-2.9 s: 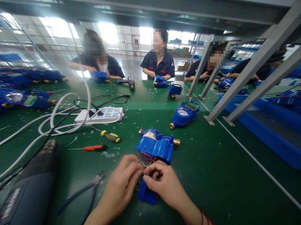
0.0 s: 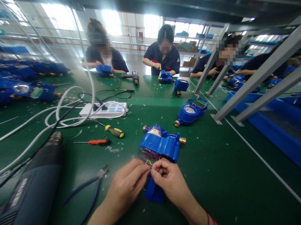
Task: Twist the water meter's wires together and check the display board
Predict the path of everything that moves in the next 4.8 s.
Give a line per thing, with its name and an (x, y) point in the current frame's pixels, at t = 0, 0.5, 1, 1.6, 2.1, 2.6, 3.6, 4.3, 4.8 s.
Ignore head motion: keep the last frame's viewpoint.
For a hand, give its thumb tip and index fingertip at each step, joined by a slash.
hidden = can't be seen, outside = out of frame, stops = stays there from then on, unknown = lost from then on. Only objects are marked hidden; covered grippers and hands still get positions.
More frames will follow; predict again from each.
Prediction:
left hand: (146, 173)/(151, 171) (146, 174)/(151, 175) (144, 169)/(146, 169) (148, 173)/(151, 173) (139, 166)/(141, 163) (144, 171)/(149, 170) (149, 172)/(149, 179) (146, 173)/(147, 174) (146, 175)/(148, 177)

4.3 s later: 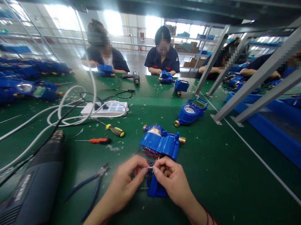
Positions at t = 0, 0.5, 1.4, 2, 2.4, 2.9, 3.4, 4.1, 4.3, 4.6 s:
left hand: (146, 171)/(147, 172) (146, 172)/(147, 174) (147, 172)/(148, 176) (147, 173)/(152, 173) (146, 172)/(151, 171) (145, 172)/(150, 169) (138, 158)/(137, 159) (149, 167)/(150, 161) (151, 169)/(149, 175) (149, 169)/(154, 164)
right hand: (154, 169)/(154, 172) (154, 170)/(153, 173) (156, 171)/(151, 168) (157, 171)/(152, 172) (160, 167)/(156, 167) (155, 172)/(152, 173) (165, 167)/(164, 175) (156, 172)/(155, 174) (155, 173)/(156, 176) (156, 168)/(156, 172)

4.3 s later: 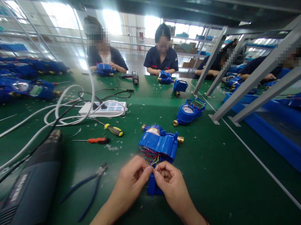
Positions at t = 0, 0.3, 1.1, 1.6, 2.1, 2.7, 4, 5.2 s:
left hand: (150, 168)/(148, 174) (147, 168)/(152, 163) (148, 169)/(148, 173) (147, 170)/(149, 172) (147, 172)/(148, 177) (147, 173)/(150, 174) (145, 173)/(149, 173) (145, 173)/(152, 174)

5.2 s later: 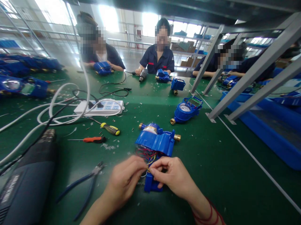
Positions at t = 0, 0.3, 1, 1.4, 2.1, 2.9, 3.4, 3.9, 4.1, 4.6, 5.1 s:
blue display board cover: (152, 184) (152, 183) (150, 183) (150, 184) (154, 182) (149, 182) (146, 182) (147, 182) (147, 182) (145, 181) (149, 182)
left hand: (141, 171)/(148, 172) (142, 171)/(149, 172) (142, 171)/(149, 172) (142, 172)/(148, 173) (143, 171)/(147, 172) (142, 166)/(141, 170) (141, 169)/(141, 174) stops
right hand: (150, 170)/(149, 171) (151, 172)/(149, 173) (149, 173)/(148, 175) (148, 174)/(147, 175) (151, 168)/(150, 170) (146, 170)/(145, 170) (148, 172)/(145, 171) (149, 172)/(144, 174) (150, 171)/(146, 175) (150, 172)/(146, 177) (150, 171)/(146, 173)

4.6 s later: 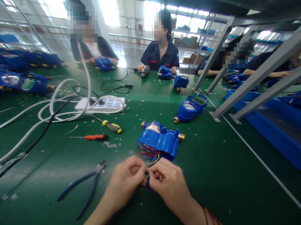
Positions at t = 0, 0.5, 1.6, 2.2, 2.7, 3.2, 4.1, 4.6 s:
left hand: (147, 167)/(146, 172) (146, 170)/(146, 173) (147, 171)/(152, 172) (147, 174)/(152, 172) (146, 172)/(149, 175) (145, 171)/(149, 174) (147, 169)/(147, 174) (145, 171)/(148, 174)

